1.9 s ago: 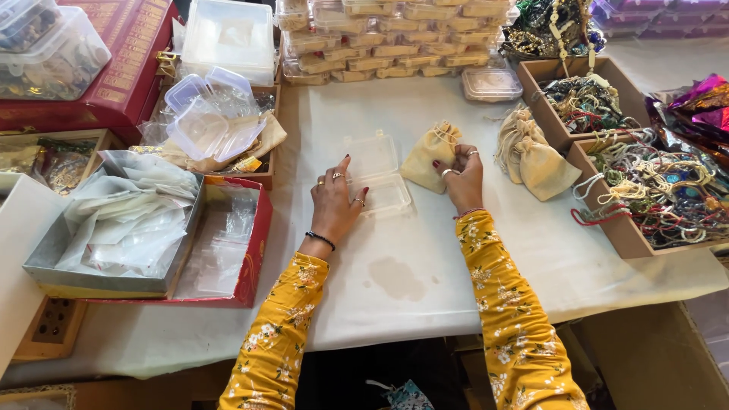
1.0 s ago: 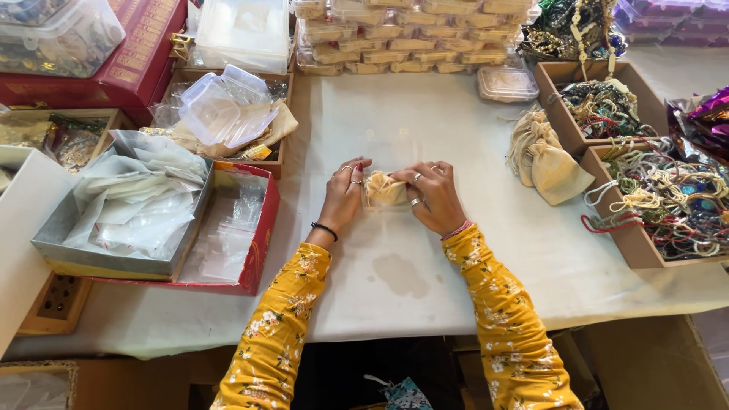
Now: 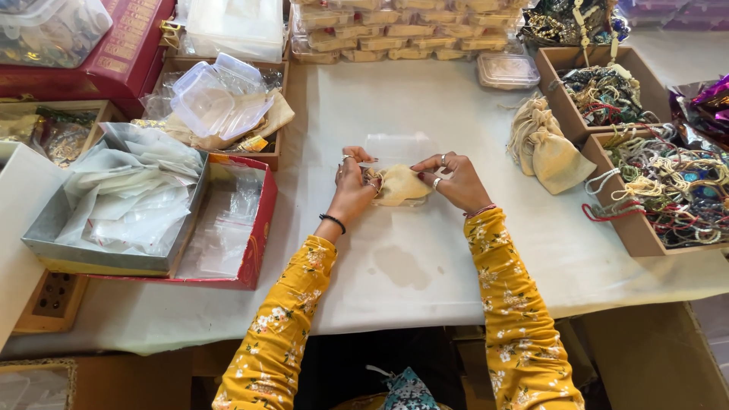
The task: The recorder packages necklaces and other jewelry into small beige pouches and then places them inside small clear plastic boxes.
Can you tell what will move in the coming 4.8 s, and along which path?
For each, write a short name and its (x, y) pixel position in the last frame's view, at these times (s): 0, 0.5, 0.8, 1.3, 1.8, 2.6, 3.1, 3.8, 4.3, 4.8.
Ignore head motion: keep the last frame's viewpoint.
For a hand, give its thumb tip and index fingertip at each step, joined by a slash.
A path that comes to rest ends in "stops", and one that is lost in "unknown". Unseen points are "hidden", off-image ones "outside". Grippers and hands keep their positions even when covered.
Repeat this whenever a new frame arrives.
left hand: (377, 180)/(367, 157) (379, 168)/(366, 148) (392, 180)/(373, 154) (390, 178)/(373, 156) (374, 167)/(380, 155) (376, 188)/(382, 162) (365, 179)/(377, 158) (368, 176)/(373, 163) (388, 200)/(386, 163) (389, 191)/(384, 167)
right hand: (423, 178)/(415, 168) (412, 178)/(417, 172) (414, 180)/(412, 173) (412, 191)/(409, 173) (423, 188)/(411, 176) (421, 190)/(410, 173) (420, 187)/(409, 171) (406, 216)/(403, 175) (407, 187)/(412, 166) (404, 196)/(415, 168)

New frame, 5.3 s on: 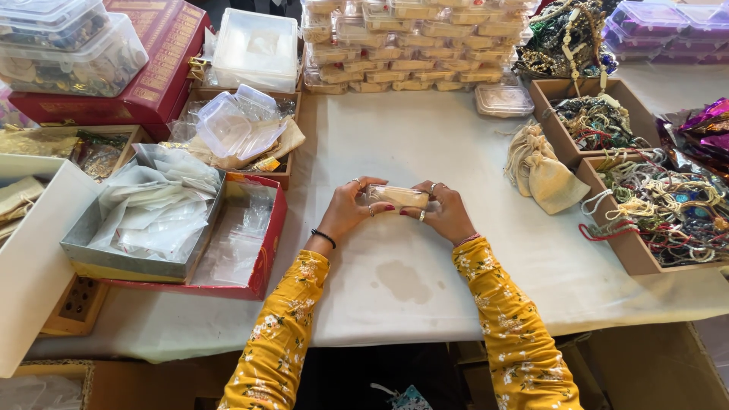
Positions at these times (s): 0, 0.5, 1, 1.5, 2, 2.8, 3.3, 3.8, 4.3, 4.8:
small clear plastic hinged box: (398, 197) (395, 199) (394, 201) (395, 210) (396, 209) (394, 196) (399, 193) (398, 162) (407, 134) (432, 130)
beige drawstring pouch: (399, 198) (397, 200) (395, 202) (395, 211) (396, 210) (395, 197) (399, 193) (398, 162) (407, 134) (432, 130)
left hand: (390, 207)/(384, 185) (390, 203)/(384, 184) (392, 203)/(390, 180) (388, 193)/(390, 182) (389, 191)/(391, 189) (384, 189)/(374, 174) (397, 206)/(381, 177) (394, 172)/(373, 153) (398, 177)/(367, 147) (396, 183)/(369, 150)
right hand: (403, 213)/(413, 191) (403, 208)/(409, 188) (407, 205)/(410, 194) (411, 195)/(404, 186) (414, 193)/(406, 190) (402, 207)/(406, 186) (407, 214)/(406, 183) (408, 181)/(404, 154) (417, 154)/(417, 129) (444, 147)/(451, 120)

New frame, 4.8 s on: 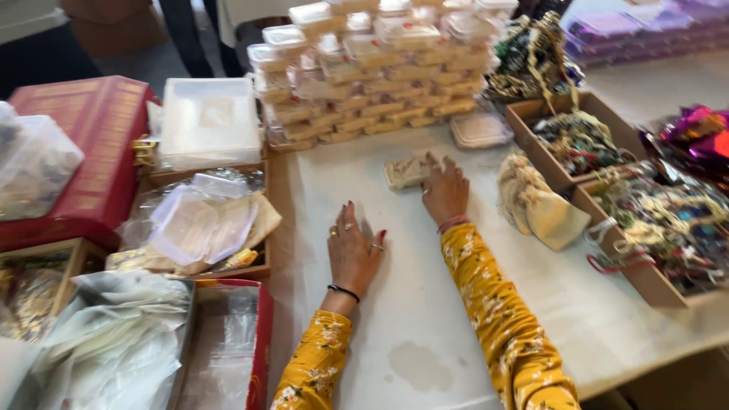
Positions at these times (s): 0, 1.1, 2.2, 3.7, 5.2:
beige drawstring pouch: (552, 216) (489, 213) (440, 232) (424, 276) (450, 224)
small clear plastic hinged box: (197, 227) (197, 227) (346, 250) (391, 268) (392, 239)
left hand: (384, 234)/(349, 205) (368, 234)/(347, 202) (375, 230)/(380, 213) (359, 230)/(376, 217) (358, 229)/(366, 221)
right hand: (425, 185)/(427, 157) (477, 199)/(496, 192) (443, 209)/(449, 200) (405, 250)/(407, 242) (456, 212)/(457, 193)

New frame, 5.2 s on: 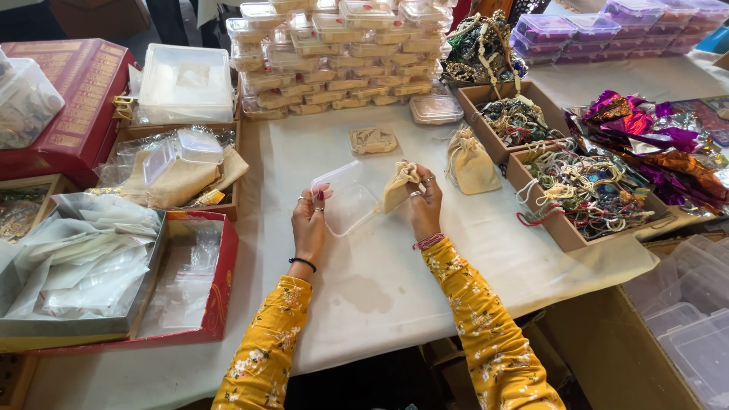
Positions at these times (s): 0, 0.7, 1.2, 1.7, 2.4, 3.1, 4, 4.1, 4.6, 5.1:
beige drawstring pouch: (399, 187) (412, 181) (398, 212) (379, 192) (356, 212) (360, 214) (356, 209) (356, 210) (352, 218) (354, 218)
small clear plastic hinged box: (346, 198) (338, 196) (327, 190) (353, 206) stops
left hand: (320, 194)/(327, 188) (313, 204)/(310, 179) (306, 201)/(300, 183) (328, 199)/(331, 186) (334, 202)/(334, 193) (331, 206)/(329, 197) (327, 201)/(331, 199) (329, 197)/(330, 199) (349, 212)/(333, 198) (340, 203)/(335, 199)
right hand: (410, 182)/(410, 164) (422, 182)/(424, 164) (403, 190)/(395, 189) (399, 188)/(404, 166) (374, 199)/(379, 183) (387, 204)/(371, 186) (378, 202)/(376, 193) (377, 204)/(376, 194) (372, 218)/(372, 209) (377, 215)/(375, 206)

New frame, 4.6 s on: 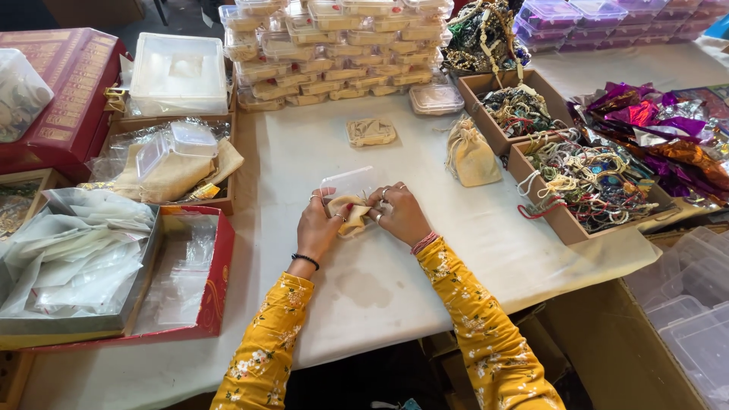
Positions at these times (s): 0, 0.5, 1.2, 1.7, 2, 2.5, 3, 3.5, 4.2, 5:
beige drawstring pouch: (351, 213) (353, 213) (358, 209) (361, 196) (372, 201) (353, 201) (360, 201) (354, 203) (356, 205) (359, 189)
left hand: (348, 206)/(331, 192) (338, 197)/(333, 193) (341, 200)/(334, 190) (334, 190)/(313, 185) (373, 223)/(362, 183) (343, 193)/(338, 193) (356, 205)/(352, 197) (338, 190)/(340, 193) (334, 192)/(340, 197) (347, 209)/(339, 173)
right hand: (371, 212)/(371, 203) (376, 209)/(374, 201) (381, 205)/(377, 192) (385, 189)/(391, 183) (392, 186)/(394, 185) (370, 202)/(376, 191) (389, 183)/(387, 186) (378, 191)/(380, 188) (381, 194)/(372, 185) (392, 196)/(378, 172)

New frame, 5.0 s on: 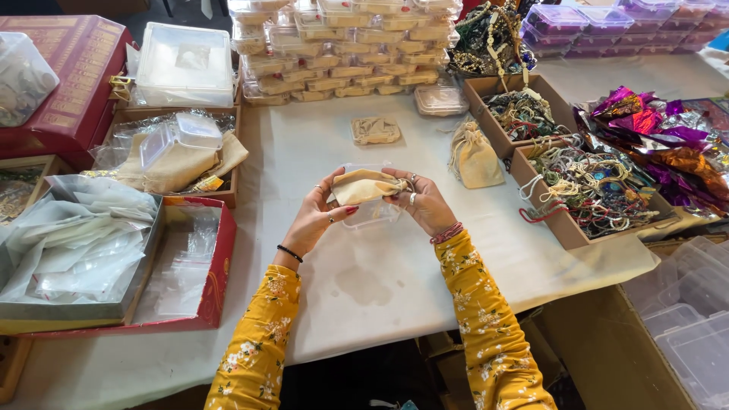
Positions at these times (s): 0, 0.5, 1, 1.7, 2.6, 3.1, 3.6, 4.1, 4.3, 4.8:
beige drawstring pouch: (364, 187) (367, 197) (371, 205) (367, 211) stops
small clear plastic hinged box: (369, 198) (369, 198) (369, 195) (369, 197) (367, 196) (368, 199) (368, 212) stops
left hand: (352, 207)/(345, 171) (345, 191)/(347, 197) (353, 203)/(347, 198) (352, 206)/(336, 194) (351, 205)/(332, 189) (347, 201)/(340, 199) (351, 214)/(354, 191) (367, 233)/(356, 195) stops
right hand: (397, 196)/(384, 171) (394, 188)/(394, 184) (392, 192)/(406, 187) (382, 201)/(393, 192) (393, 208)/(383, 200) (387, 210)/(388, 203) (386, 209)/(383, 191) (391, 219)/(381, 197) (390, 223)/(380, 197) (384, 220)/(379, 195)

